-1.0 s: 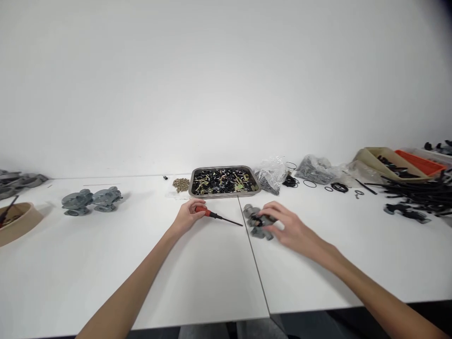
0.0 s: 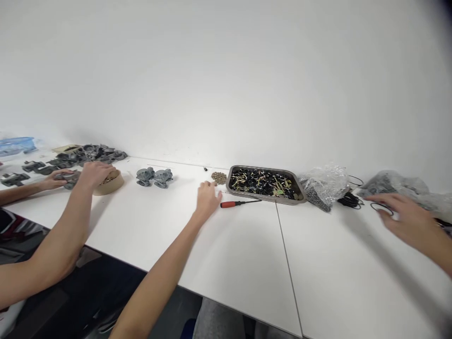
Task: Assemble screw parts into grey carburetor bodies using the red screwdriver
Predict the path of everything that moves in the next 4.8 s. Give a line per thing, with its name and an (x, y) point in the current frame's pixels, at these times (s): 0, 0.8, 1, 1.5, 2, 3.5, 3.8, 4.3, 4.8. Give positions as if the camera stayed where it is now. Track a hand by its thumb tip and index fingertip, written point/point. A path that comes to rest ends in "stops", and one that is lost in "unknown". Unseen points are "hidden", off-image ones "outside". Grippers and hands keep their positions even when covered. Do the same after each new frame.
grey carburetor body: (163, 177) (169, 178) (195, 182) (283, 234) (278, 247) (266, 246) stops
red-handled screwdriver: (237, 203) (237, 203) (237, 203) (237, 203) (240, 203) hidden (191, 180) (191, 179) (201, 179)
left hand: (217, 190)/(215, 186) (177, 176)/(171, 170) (200, 178)/(190, 173) (282, 232)/(274, 215) (242, 201)/(241, 198) unknown
right hand: (363, 205)/(351, 198) (306, 220)/(294, 211) (302, 218)/(294, 207) (286, 244)/(284, 230) (272, 260)/(270, 237) (279, 257)/(271, 219) (282, 229)/(275, 215) (282, 227)/(276, 217) (283, 223)/(279, 220)

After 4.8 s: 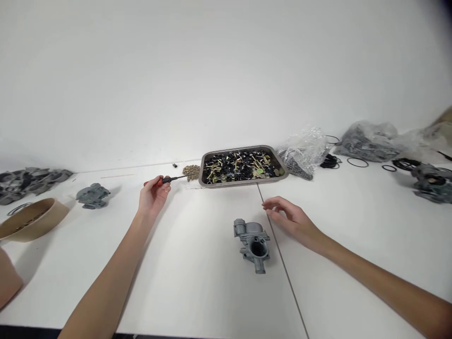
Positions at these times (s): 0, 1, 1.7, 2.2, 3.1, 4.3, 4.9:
red-handled screwdriver: (167, 180) (227, 208) (229, 209) (234, 213) (223, 206) (212, 198) (211, 199)
small brass screw: hidden (258, 219) (263, 222) (264, 222) (259, 219) (246, 212) (245, 210)
left hand: (161, 179)/(162, 179) (217, 202)/(218, 203) (221, 204)/(221, 206) (228, 211)/(226, 210) (217, 199)/(219, 202) (204, 190)/(209, 195) (203, 190)/(207, 195)
right hand: (268, 210)/(264, 206) (260, 224)/(258, 221) (263, 223)/(263, 226) (266, 223)/(264, 229) (262, 226)/(259, 222) (262, 157)/(258, 157) (255, 202)/(247, 203)

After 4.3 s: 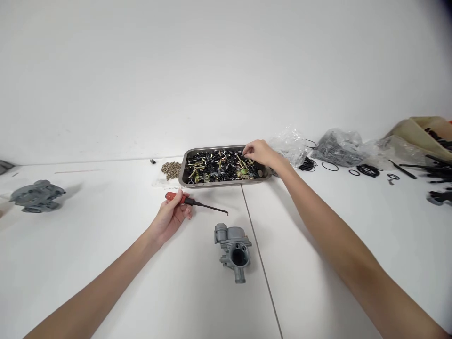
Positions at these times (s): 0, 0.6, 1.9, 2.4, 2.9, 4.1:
red-handled screwdriver: (190, 201) (189, 202) (190, 201) (190, 215) stops
brass throttle shaft: hidden hidden hidden (198, 192) (187, 195) (188, 198)
left hand: (183, 190)/(189, 195) (182, 190)/(187, 196) (188, 202)/(187, 195) (191, 205)/(190, 189) (189, 198)/(188, 188) (187, 198)/(182, 193)
right hand: (247, 156)/(243, 156) (238, 204)/(230, 204) (237, 158)/(237, 157) (195, 185)/(195, 180) (229, 173)/(230, 171) (194, 204)/(187, 191)

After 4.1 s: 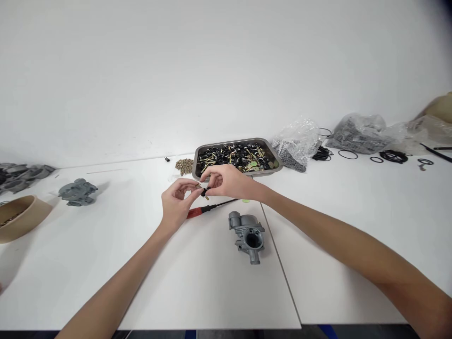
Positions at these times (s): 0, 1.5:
brass throttle shaft: (203, 189) (225, 243)
black spring bushing: (204, 192) (214, 238)
left hand: (202, 189)/(197, 185) (221, 235)/(212, 241)
right hand: (209, 194)/(202, 183) (248, 203)/(234, 216)

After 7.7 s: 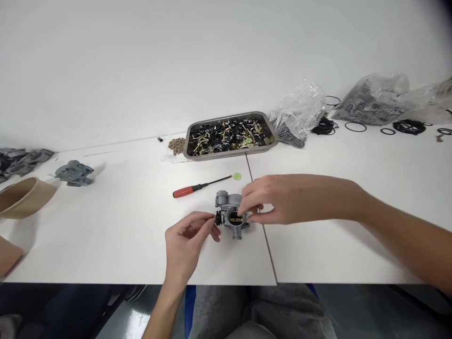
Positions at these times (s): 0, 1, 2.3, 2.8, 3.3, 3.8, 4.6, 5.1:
red-handled screwdriver: (197, 187) (197, 187) (197, 187) (197, 187) (198, 186) (198, 186) (198, 175) (191, 156)
round brass throttle plate: (237, 176) (236, 177) (234, 215) stops
brass throttle shaft: (232, 219) (216, 219) stops
small brass screw: (232, 176) (232, 176) (232, 176) (232, 176) (232, 176) (232, 176) (233, 173) (232, 164)
left hand: (215, 219)/(215, 219) (191, 157)/(192, 159) (190, 165)/(192, 167) (190, 167)/(191, 170) (194, 194)/(193, 186) (193, 193)/(190, 190) (196, 179)/(194, 174) (181, 154)/(180, 150)

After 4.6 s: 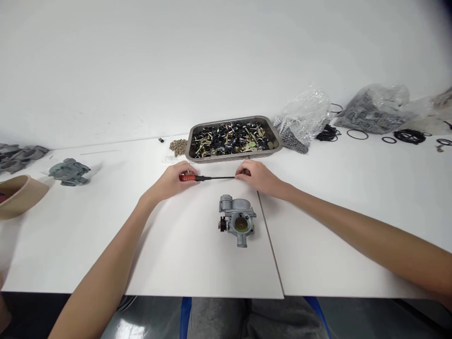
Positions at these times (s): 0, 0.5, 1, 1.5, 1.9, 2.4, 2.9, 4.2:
red-handled screwdriver: (201, 178) (195, 158) (160, 143) (175, 137) (205, 164) (216, 170) (220, 175) (238, 182)
small brass screw: (236, 177) (237, 168) (217, 162) (244, 205) (242, 217) (241, 210) (240, 213) hidden
left hand: (199, 181)/(196, 176) (186, 156)/(184, 151) (135, 127)/(146, 131) (131, 92)/(144, 104) (185, 126)/(201, 138) (228, 159)/(216, 149) (229, 165)/(225, 154) (253, 198)/(282, 156)
right hand: (237, 175)/(237, 178) (237, 167)/(237, 169) (255, 186)/(235, 179) (249, 249)/(219, 228) (246, 246)/(219, 227) (246, 247)/(221, 226) stops

